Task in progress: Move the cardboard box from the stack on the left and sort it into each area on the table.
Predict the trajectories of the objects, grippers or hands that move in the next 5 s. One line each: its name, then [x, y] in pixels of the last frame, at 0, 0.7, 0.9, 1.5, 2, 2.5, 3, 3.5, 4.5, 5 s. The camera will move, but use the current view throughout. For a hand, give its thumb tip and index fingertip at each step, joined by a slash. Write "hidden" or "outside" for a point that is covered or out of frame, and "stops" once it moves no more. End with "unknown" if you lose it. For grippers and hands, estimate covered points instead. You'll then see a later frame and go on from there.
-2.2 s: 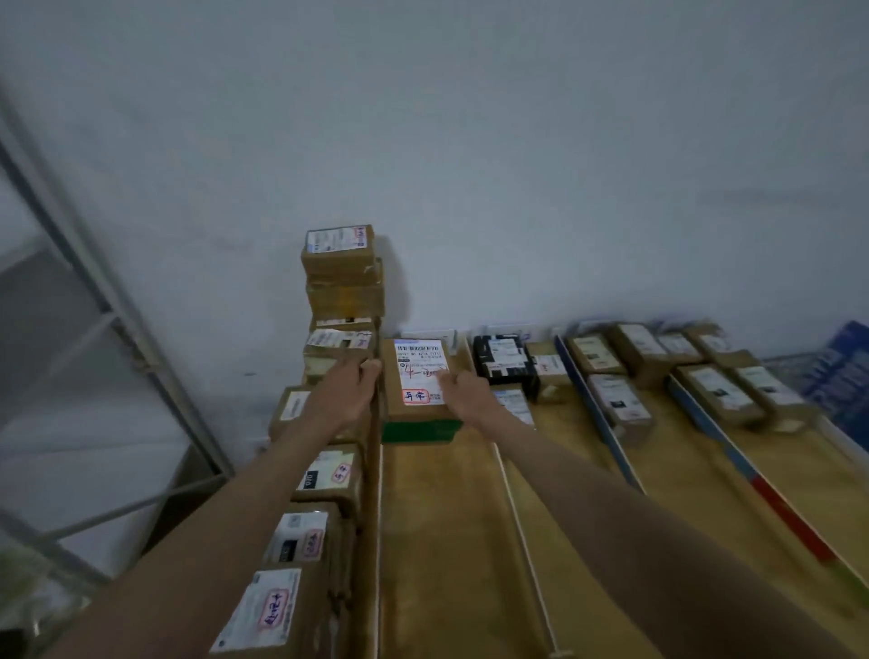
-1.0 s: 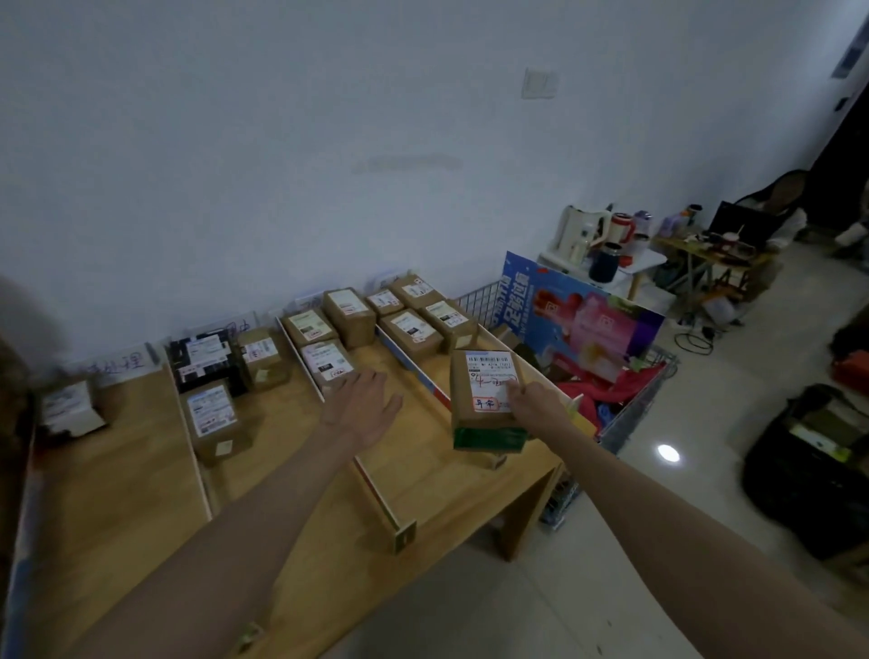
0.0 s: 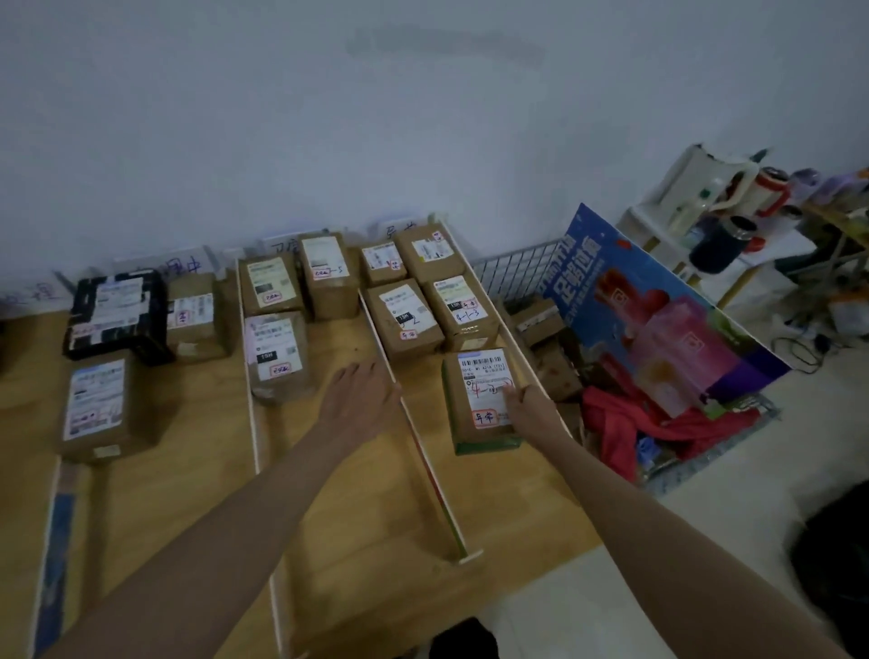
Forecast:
cardboard box with green edge: [482, 398] [435, 382] stops
left hand: [395, 382]/[381, 375] [369, 389]/[351, 379] [369, 391]/[351, 384] [337, 355]/[316, 348] [86, 463]/[48, 446] outside outside outside outside outside
right hand: [506, 381]/[512, 404] [451, 371]/[460, 383] [447, 369]/[457, 380] [441, 295]/[444, 288] [227, 351]/[236, 309] outside outside outside outside outside

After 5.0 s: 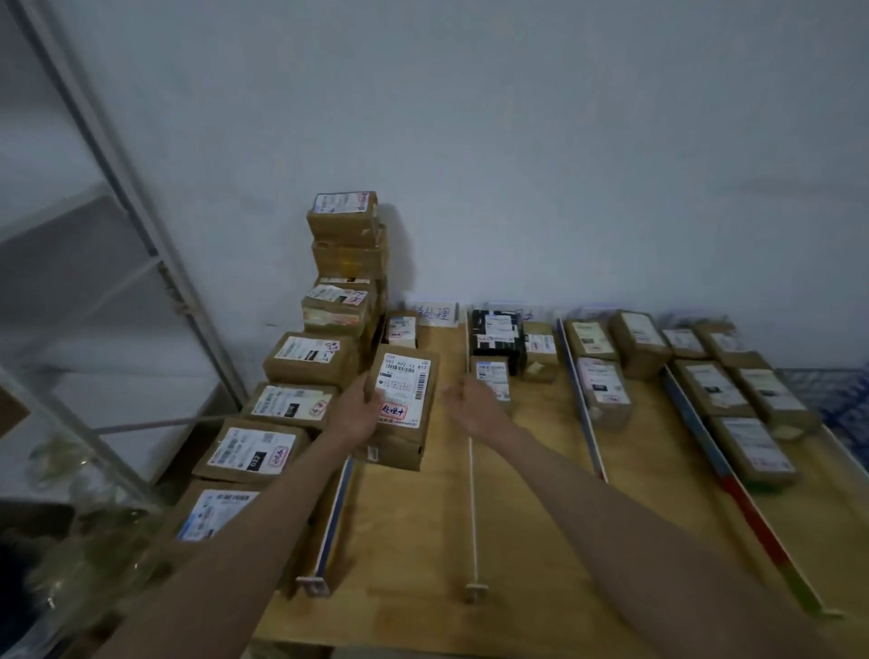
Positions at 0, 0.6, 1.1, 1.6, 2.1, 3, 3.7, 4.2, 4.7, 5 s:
cardboard box with white label and red stamp: [401, 405] [500, 418] [578, 430] [569, 403] [551, 398] [546, 392] stops
left hand: [383, 385]/[381, 373] [488, 400]/[479, 383] [570, 413]/[561, 404] [563, 388]/[555, 382] [545, 390]/[534, 384] [568, 414]/[555, 397] [570, 371]/[553, 355] [520, 380]/[495, 360] [387, 398]/[367, 383] [271, 426]/[257, 405]
right hand: [445, 382]/[459, 385] [590, 406]/[597, 395] [664, 400]/[664, 388] [654, 373]/[654, 367] [639, 371]/[637, 364] [634, 374]/[633, 366] [648, 367]/[651, 353] [610, 363]/[612, 342] [484, 366]/[488, 341] [386, 400]/[393, 376]

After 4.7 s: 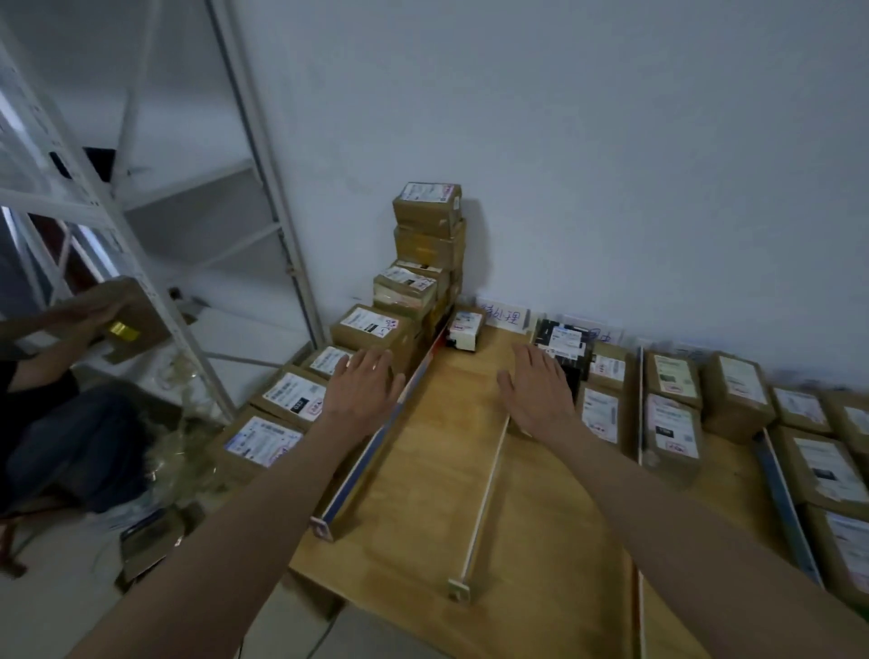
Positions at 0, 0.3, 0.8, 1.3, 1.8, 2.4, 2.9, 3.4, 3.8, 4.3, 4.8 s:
cardboard box with 032 label: [296, 398] [296, 398] [296, 398] [300, 396] [295, 367] [319, 340] [399, 364] [494, 463] [637, 559] [825, 630] [806, 527]
left hand: [400, 372]/[390, 356] [302, 373]/[299, 354] [257, 378]/[256, 364] [277, 382]/[274, 383] [268, 341]/[267, 335] [308, 302]/[311, 295] [345, 328]/[348, 322] [414, 404]/[421, 378] [529, 467]/[526, 437] [684, 529]/[662, 484] [714, 474]/[686, 450]
right hand: [503, 366]/[517, 343] [403, 376]/[419, 356] [324, 386]/[343, 372] [325, 387]/[339, 381] [327, 345]/[330, 361] [335, 327]/[341, 355] [423, 356]/[425, 376] [525, 460]/[537, 490] [685, 567]/[689, 606] outside [853, 533]/[844, 558]

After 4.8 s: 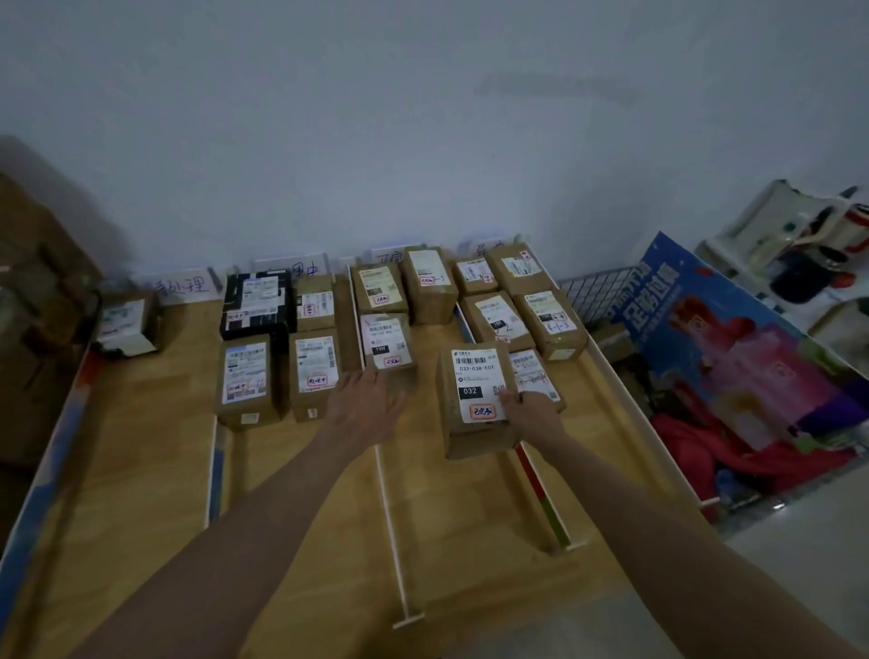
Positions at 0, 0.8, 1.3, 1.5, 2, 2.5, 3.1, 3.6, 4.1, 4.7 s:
cardboard box with 032 label: [478, 397] [440, 337] stops
left hand: [403, 391]/[383, 375] [386, 337]/[370, 324] [387, 341]/[371, 329] [390, 340]/[372, 328] [380, 336]/[358, 319] [196, 356]/[161, 325] outside outside outside outside
right hand: [503, 386]/[507, 404] [459, 335]/[457, 344] [455, 331]/[463, 340] [459, 324]/[466, 333] [454, 300]/[458, 278] [319, 301]/[327, 266] outside outside outside outside

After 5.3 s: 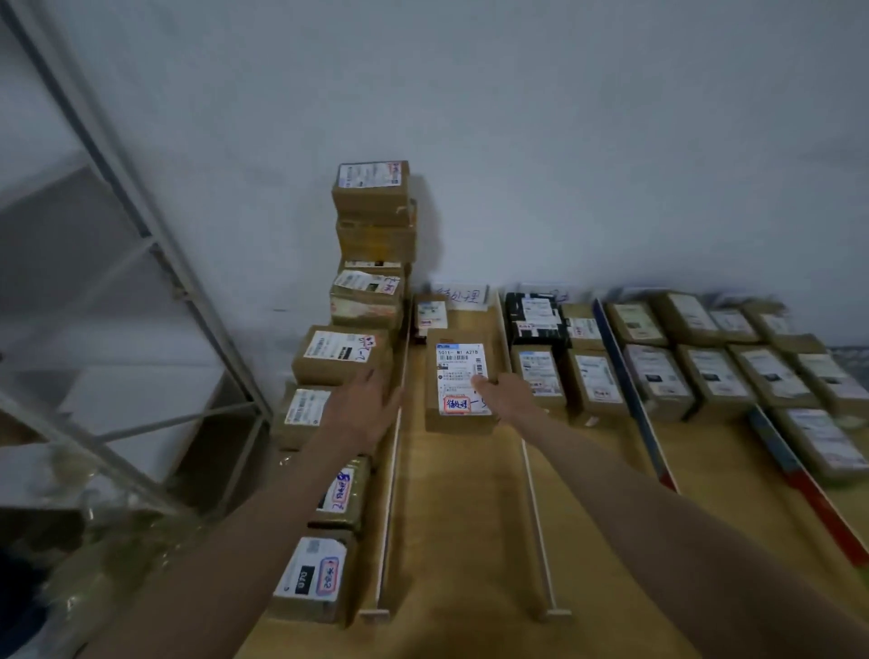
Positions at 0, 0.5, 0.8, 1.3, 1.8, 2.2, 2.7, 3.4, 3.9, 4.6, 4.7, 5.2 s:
cardboard box with blue-marked label: [460, 382] [489, 353] [482, 333] [473, 319] stops
taped cardboard box with 070 label: [367, 296] [367, 296] [367, 296] [367, 296] [367, 296] [367, 296] [367, 296] [367, 290] [359, 285] [369, 301] [377, 301] [439, 319]
left hand: [400, 384]/[388, 376] [440, 350]/[426, 333] [445, 336]/[433, 320] [440, 332]/[432, 320] [447, 324]/[437, 309] [444, 323]/[435, 306] [355, 313]/[349, 300] [341, 284]/[342, 280] [320, 259]/[322, 250] [332, 253]/[340, 238] [335, 250]/[345, 240] [364, 301]/[365, 292]
right hand: [476, 374]/[480, 398] [502, 349]/[507, 363] [490, 330]/[496, 340] [482, 317]/[488, 323] [488, 308]/[492, 306] [497, 310]/[505, 301] [424, 312]/[438, 307] [386, 294]/[391, 286] [391, 263]/[404, 268] [385, 284]/[389, 306] [394, 281]/[396, 305] [452, 308]/[459, 330]

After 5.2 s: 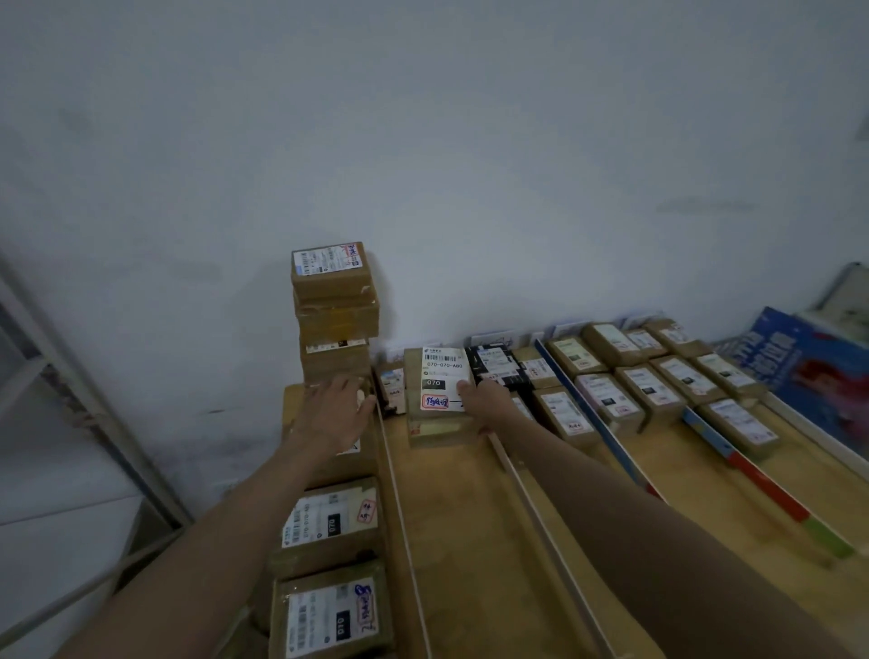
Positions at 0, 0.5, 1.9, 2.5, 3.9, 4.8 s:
taped cardboard box with 070 label: [441, 393] [500, 419] [455, 426] stops
cardboard box with red handwriting on label: [331, 270] [331, 270] [331, 270] [331, 270] [333, 273] [344, 302]
left hand: [370, 391]/[362, 381] [433, 416]/[416, 404] [431, 438]/[418, 424] [428, 421]/[415, 412] [304, 275]/[290, 274] [314, 259]/[304, 248]
right hand: [460, 381]/[465, 399] [521, 407]/[522, 432] [470, 427]/[470, 431] [480, 398]/[483, 385] [360, 272]/[371, 267] [359, 290]/[366, 307]

